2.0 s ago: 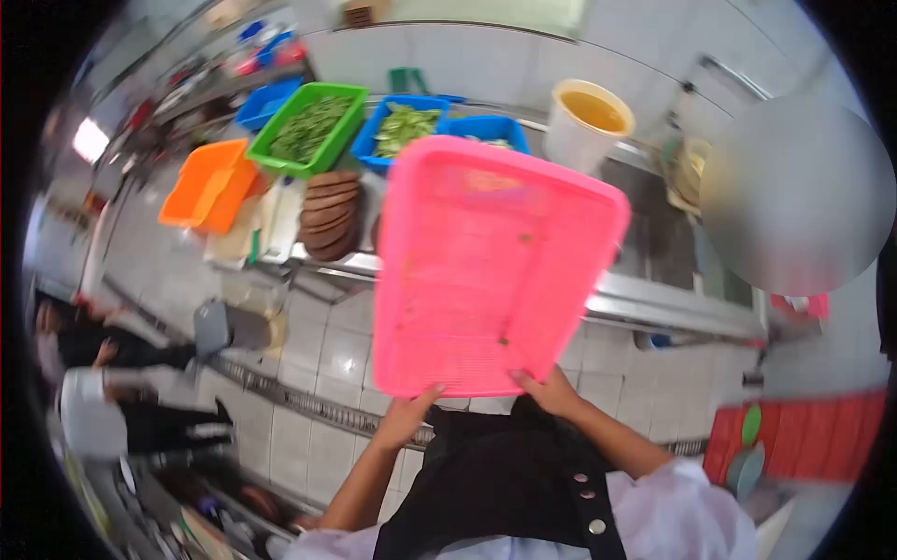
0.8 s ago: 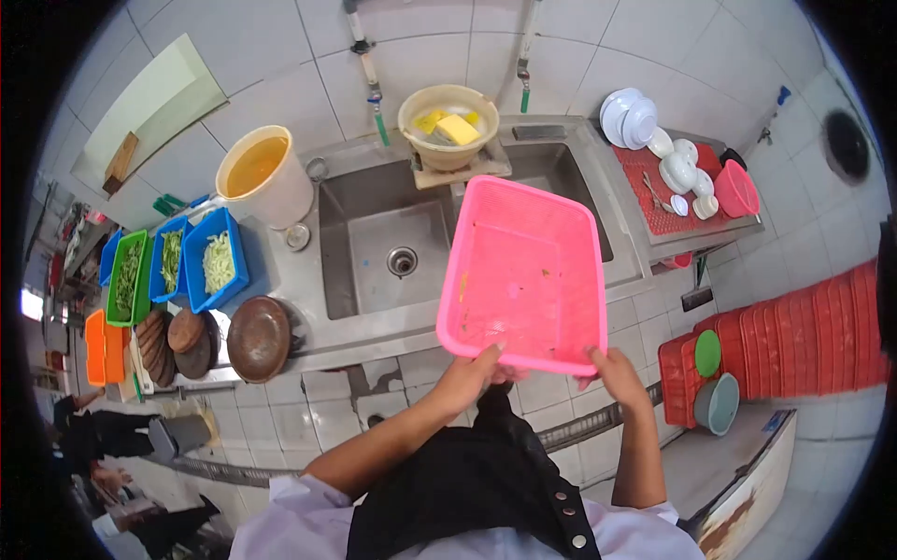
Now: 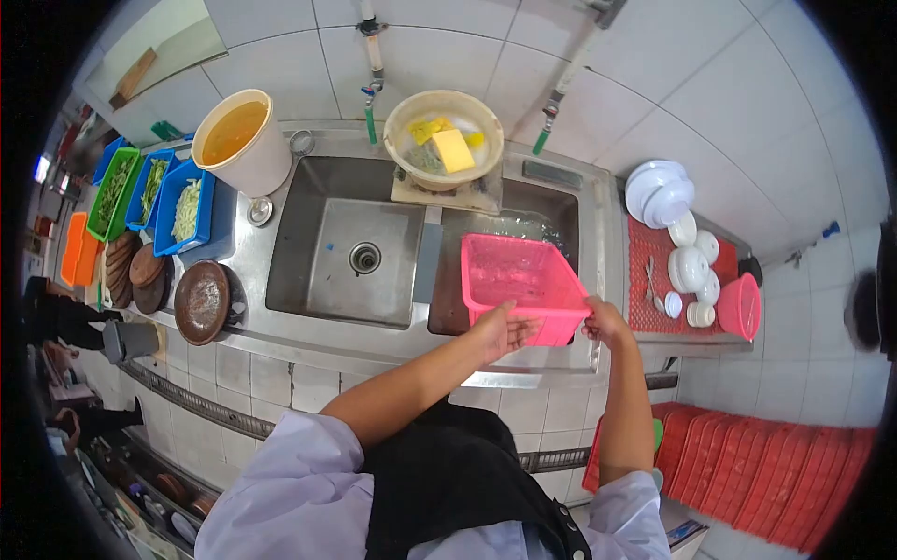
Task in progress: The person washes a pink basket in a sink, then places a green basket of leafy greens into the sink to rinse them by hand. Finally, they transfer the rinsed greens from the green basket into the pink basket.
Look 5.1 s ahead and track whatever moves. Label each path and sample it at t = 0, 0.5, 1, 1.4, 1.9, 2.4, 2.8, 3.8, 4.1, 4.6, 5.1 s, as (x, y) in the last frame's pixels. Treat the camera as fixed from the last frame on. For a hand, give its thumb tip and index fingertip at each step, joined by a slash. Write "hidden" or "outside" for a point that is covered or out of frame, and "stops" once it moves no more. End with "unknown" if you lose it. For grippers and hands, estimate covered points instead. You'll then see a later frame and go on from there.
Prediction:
pink rectangular plastic basket: (521, 287) (513, 262) (507, 258) (508, 255) (508, 263) (524, 259) (538, 257) (579, 246) (605, 250) (579, 264) (539, 271)
left hand: (513, 299)/(534, 317) (496, 296)/(514, 311) (493, 303)/(504, 321) (478, 292)/(474, 266) (485, 296)/(476, 281) (511, 299)/(507, 288) (519, 296)/(515, 285) (550, 286)/(543, 268) (564, 261)/(556, 239) (515, 268)/(509, 259) (488, 292)/(487, 271)
right hand: (584, 295)/(583, 312) (560, 288)/(563, 310) (541, 284)/(550, 270) (532, 294)/(539, 286) (539, 289)/(544, 265) (500, 293)/(524, 254) (487, 314)/(510, 269) (504, 334)/(535, 286) (549, 344)/(591, 296) (612, 333)/(638, 296) (579, 327)/(593, 302)

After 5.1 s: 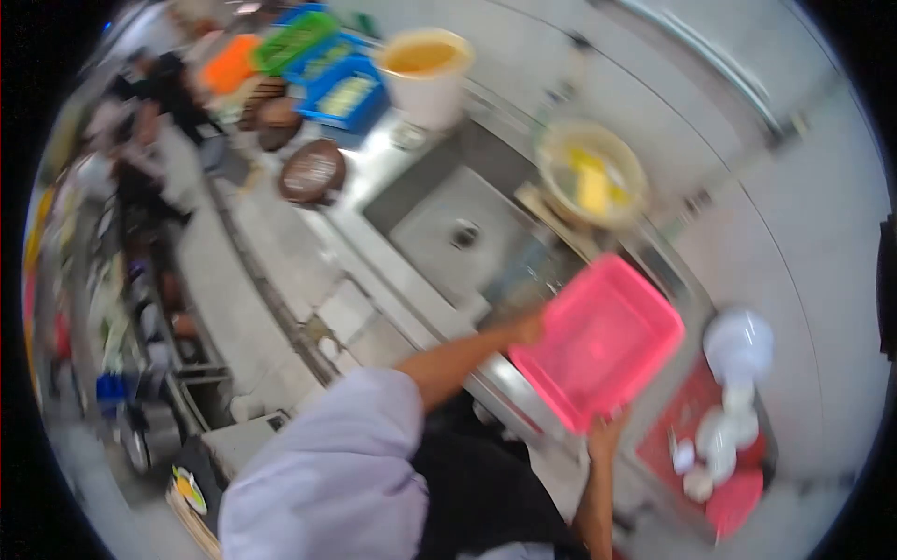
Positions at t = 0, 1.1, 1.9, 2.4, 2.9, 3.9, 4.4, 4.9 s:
pink rectangular plastic basket: (597, 342) (586, 335) (600, 349) (583, 328) (580, 327) (574, 326) (579, 321) (589, 333)
left hand: (544, 330)/(555, 312) (547, 316)/(557, 279) (551, 332)/(569, 310) (546, 334)/(559, 325) unknown
right hand: (595, 412)/(622, 400) (593, 383)/(633, 366) (615, 377)/(648, 358) (618, 355)/(647, 352) unknown

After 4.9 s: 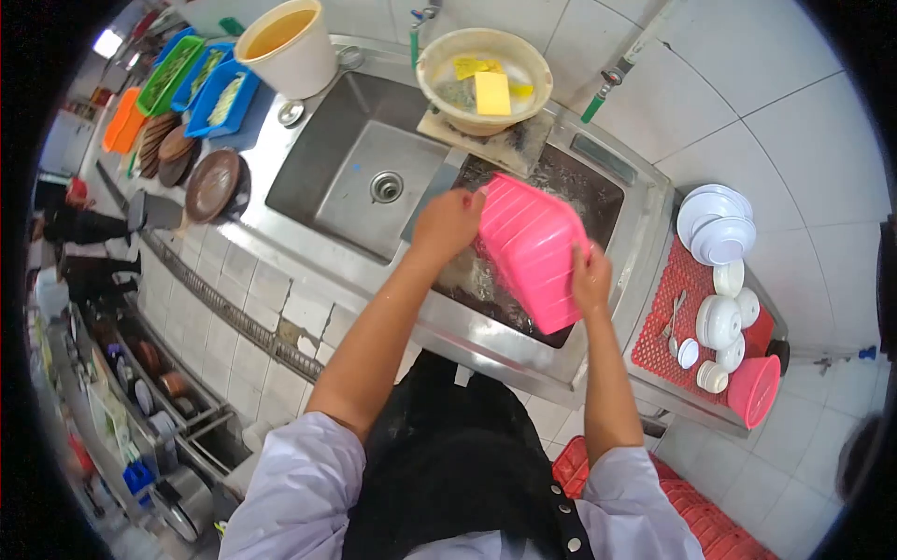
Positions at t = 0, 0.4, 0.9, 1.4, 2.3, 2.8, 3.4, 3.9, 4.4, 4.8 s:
pink rectangular plastic basket: (534, 249) (571, 244) (614, 285) (707, 306) (654, 352) (614, 327) stops
left hand: (486, 198)/(469, 214) (381, 333)/(382, 332) (376, 467)/(377, 469) (327, 408)/(330, 404) (373, 451)/(376, 449) unknown
right hand: (571, 245)/(569, 249) (668, 229)/(662, 217) (713, 339)/(696, 315) (769, 406)/(758, 368) (602, 406)/(604, 391) unknown

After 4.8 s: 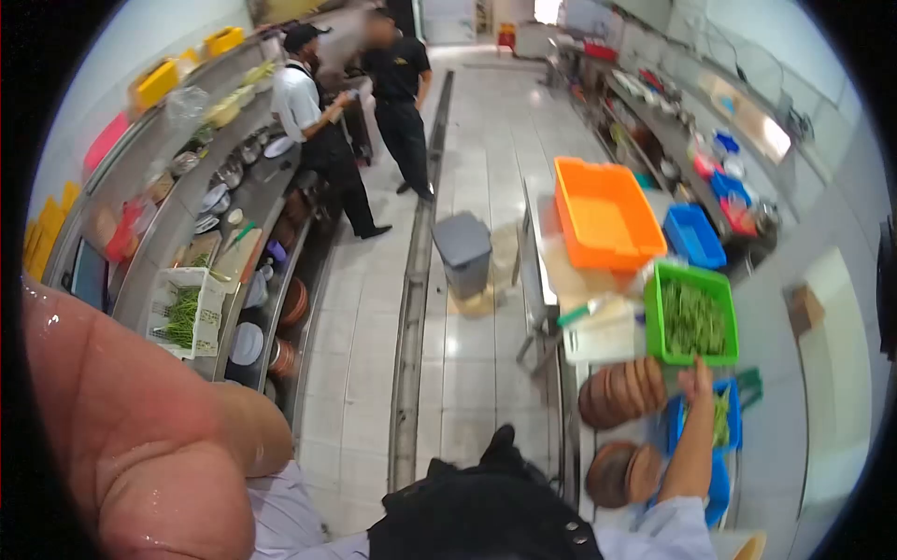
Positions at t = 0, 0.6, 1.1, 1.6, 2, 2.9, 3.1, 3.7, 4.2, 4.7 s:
green rectangular plastic basket: (692, 315) (693, 316) (697, 312) (720, 303) (742, 358) outside hidden hidden hidden hidden
chopped leafy greens: (694, 319) (694, 320) (702, 315) (723, 303) (750, 366) outside hidden hidden hidden hidden
right hand: (692, 356)/(687, 359) (688, 353)/(684, 355) (700, 351)/(697, 353) (718, 351)/(717, 352) (722, 454)/(721, 442) unknown

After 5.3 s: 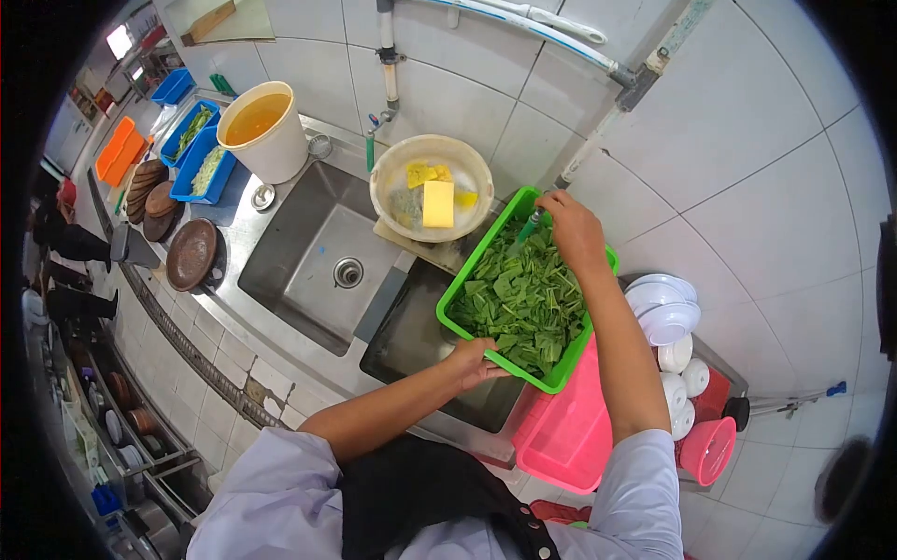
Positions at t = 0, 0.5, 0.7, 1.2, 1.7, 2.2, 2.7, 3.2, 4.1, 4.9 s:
right hand: (556, 215)/(544, 203) (502, 280)/(517, 256) (510, 327)/(524, 308) (487, 275)/(502, 251) (515, 316)/(527, 296) (531, 320)/(533, 288) (496, 322)/(503, 279) (558, 261)/(585, 249) (538, 257)/(563, 240) (524, 252)/(533, 246)

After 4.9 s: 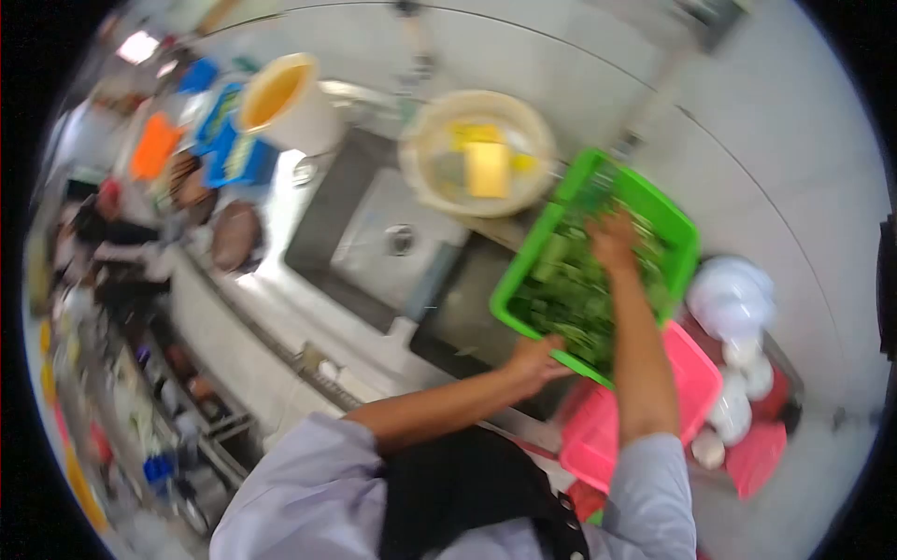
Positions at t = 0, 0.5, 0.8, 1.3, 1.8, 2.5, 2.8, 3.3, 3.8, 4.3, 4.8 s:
right hand: (589, 223)/(599, 216) (602, 228)/(610, 216) (603, 229)/(612, 216) (562, 254)/(571, 240) (572, 227)/(565, 212) (544, 280)/(554, 250) (547, 294)/(553, 248) (566, 297)/(586, 273) (574, 284)/(603, 245) (590, 278)/(613, 238) (612, 271)/(640, 244)

